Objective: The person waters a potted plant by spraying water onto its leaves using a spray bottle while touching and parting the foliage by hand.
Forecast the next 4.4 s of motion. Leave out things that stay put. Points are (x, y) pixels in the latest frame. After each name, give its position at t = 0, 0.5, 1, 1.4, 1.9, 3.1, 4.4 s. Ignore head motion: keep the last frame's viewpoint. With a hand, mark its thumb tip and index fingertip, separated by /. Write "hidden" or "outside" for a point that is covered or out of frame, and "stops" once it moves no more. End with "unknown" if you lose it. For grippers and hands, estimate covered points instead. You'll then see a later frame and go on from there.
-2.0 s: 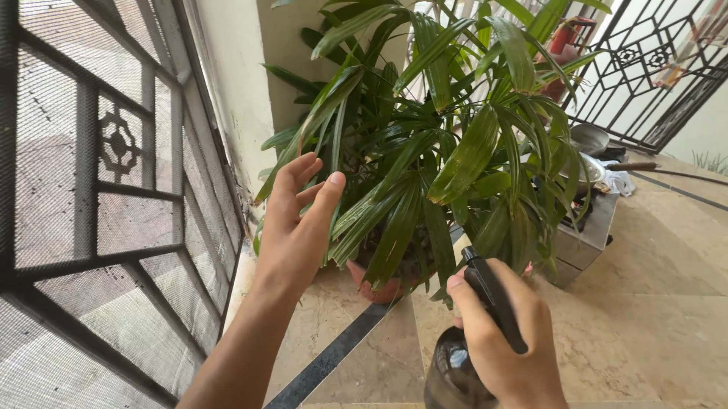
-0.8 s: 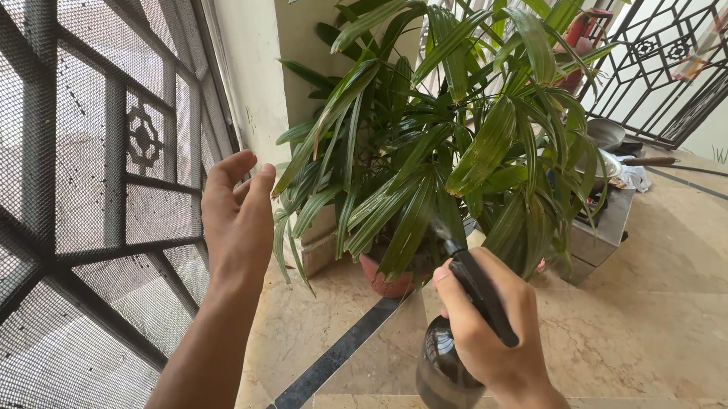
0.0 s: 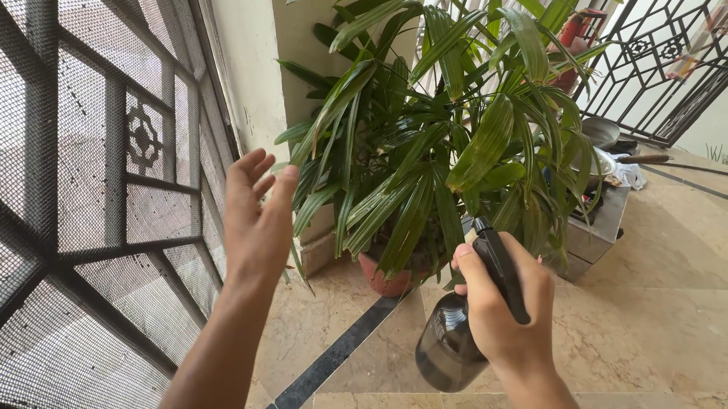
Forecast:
dark translucent spray bottle with black trigger: (462, 318) (479, 316) (480, 316) (480, 317) (475, 317) (545, 312) (519, 311)
left hand: (289, 169)/(261, 151) (333, 180)/(317, 161) (345, 185)/(323, 163) (347, 186)/(327, 165) (350, 185)/(329, 164) (365, 197)/(340, 168) (385, 210)/(350, 167)
right hand: (466, 247)/(459, 256) (492, 243)/(481, 253) (492, 245)/(480, 254) (489, 244)/(480, 255) (484, 244)/(473, 253) (562, 224)/(548, 241) (530, 229)/(518, 241)

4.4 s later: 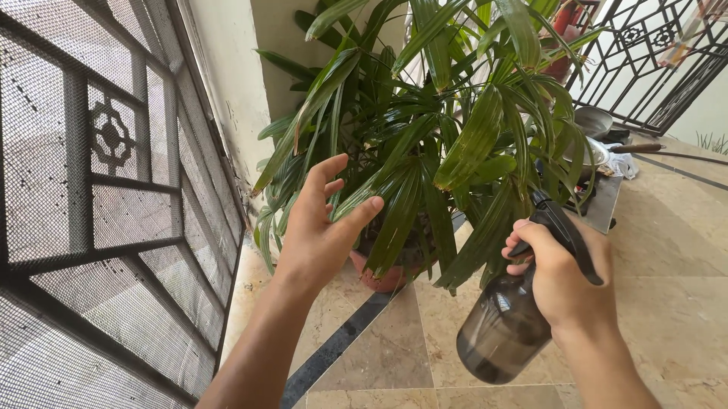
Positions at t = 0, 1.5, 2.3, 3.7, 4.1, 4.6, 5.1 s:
dark translucent spray bottle with black trigger: (513, 302) (514, 302) (515, 296) (585, 286) (568, 288) (568, 276) (561, 266)
left hand: (378, 203)/(343, 159) (381, 199)/(346, 157) (379, 193)/(344, 155) (393, 190)/(361, 152) (389, 190)/(354, 146) (387, 164)/(348, 120) (378, 76)/(343, 30)
right hand: (524, 220)/(513, 233) (513, 224)/(503, 233) (536, 214)/(525, 227) (621, 174)/(592, 179) (592, 183)/(587, 194) (591, 194)/(585, 202) (612, 168)/(593, 183)

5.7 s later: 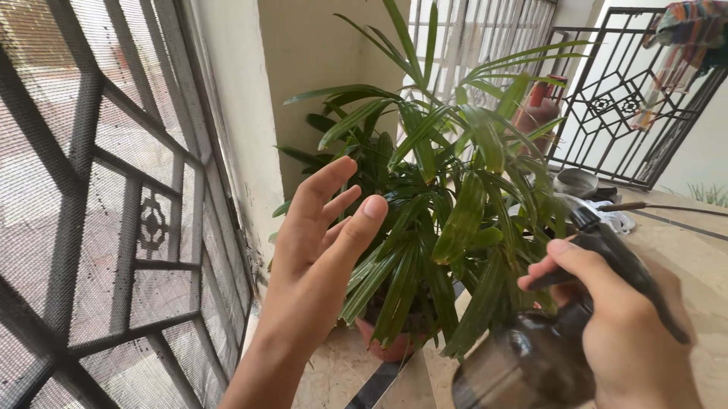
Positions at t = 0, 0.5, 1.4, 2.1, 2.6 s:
dark translucent spray bottle with black trigger: (546, 345) (555, 354) (657, 215) hidden hidden
left hand: (373, 203)/(346, 161) (367, 214)/(341, 172) outside/(310, 13) unknown
right hand: (565, 241)/(547, 264) (566, 248)/(554, 272) outside/(647, 47) unknown

